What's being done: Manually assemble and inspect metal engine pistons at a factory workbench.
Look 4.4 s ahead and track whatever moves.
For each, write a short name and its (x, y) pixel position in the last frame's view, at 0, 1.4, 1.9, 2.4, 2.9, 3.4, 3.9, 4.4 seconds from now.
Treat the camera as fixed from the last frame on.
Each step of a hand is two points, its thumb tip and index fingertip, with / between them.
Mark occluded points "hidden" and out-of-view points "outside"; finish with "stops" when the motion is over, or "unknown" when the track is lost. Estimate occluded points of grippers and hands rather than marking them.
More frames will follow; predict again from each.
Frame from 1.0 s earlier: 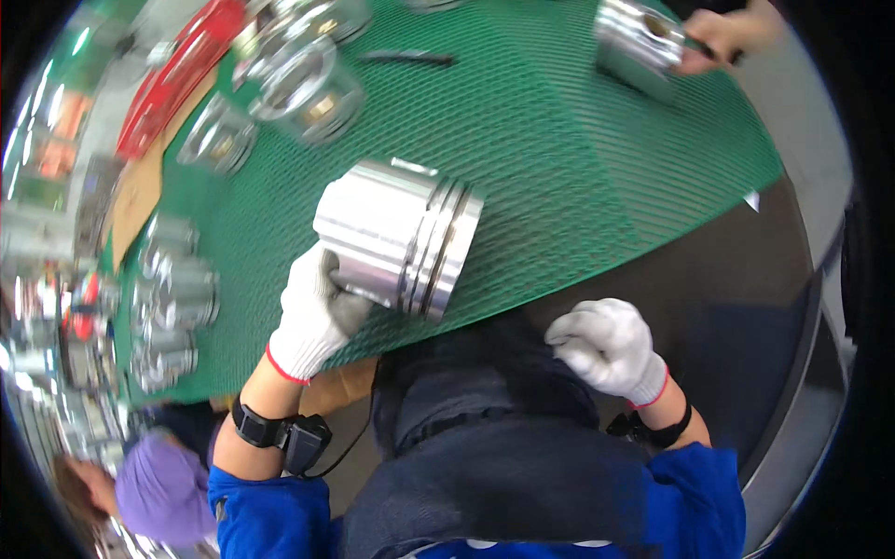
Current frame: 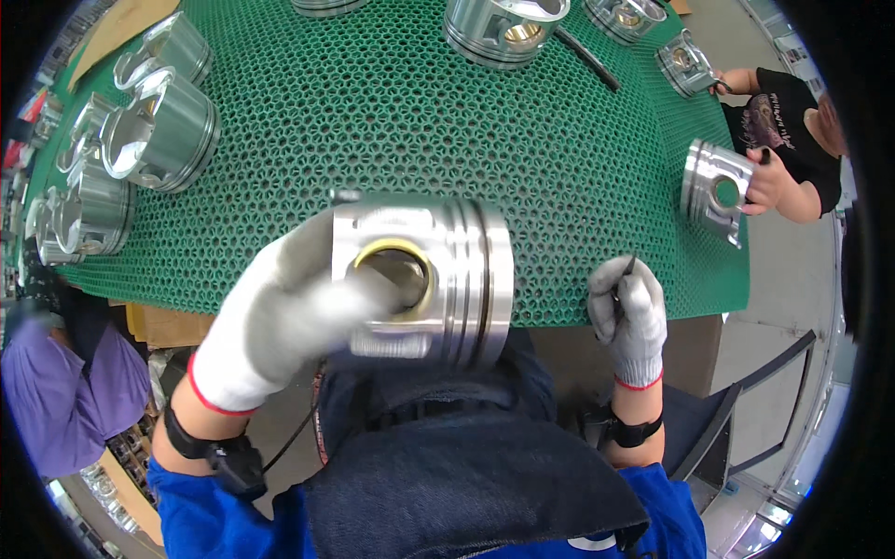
silver metal piston: (422, 284) (526, 314) (505, 261) (439, 238) (380, 221) (543, 298) (503, 236) (357, 201)
small metal deburring tool: (625, 273) (552, 279) (520, 297) (545, 346) (559, 318) (573, 287) (508, 303) (581, 233)
left hand: (397, 274)/(396, 221) (494, 296)/(535, 225) (509, 195)/(534, 148) (423, 162)/(426, 74) (331, 281)/(262, 192) (513, 264)/(554, 205) (527, 169)/(545, 135) (291, 323)/(272, 223)
right hand: (630, 272)/(595, 281) (563, 301)/(536, 298) (526, 304)/(540, 297) (557, 354)/(562, 348) (568, 393)/(537, 392) (588, 303)/(549, 304) (527, 309)/(526, 291) (585, 239)/(591, 234)

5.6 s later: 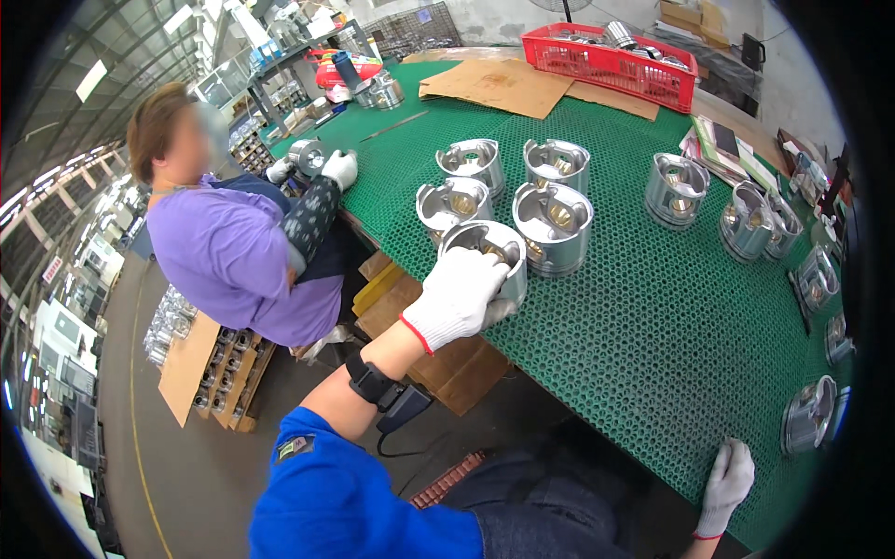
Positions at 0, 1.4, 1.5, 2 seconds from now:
silver metal piston: (484, 263) (506, 277) stops
silver metal piston: (808, 415) (640, 414) (609, 390) (607, 407)
small metal deburring tool: hidden (773, 404) (732, 433) (723, 446)
left hand: (507, 306)/(508, 267) (622, 459)/(652, 396) (602, 467)/(620, 423) (590, 472)/(605, 437)
right hand: (729, 448)/(732, 443) (745, 401)/(758, 379) (726, 435)/(736, 421) (718, 444)/(727, 436)

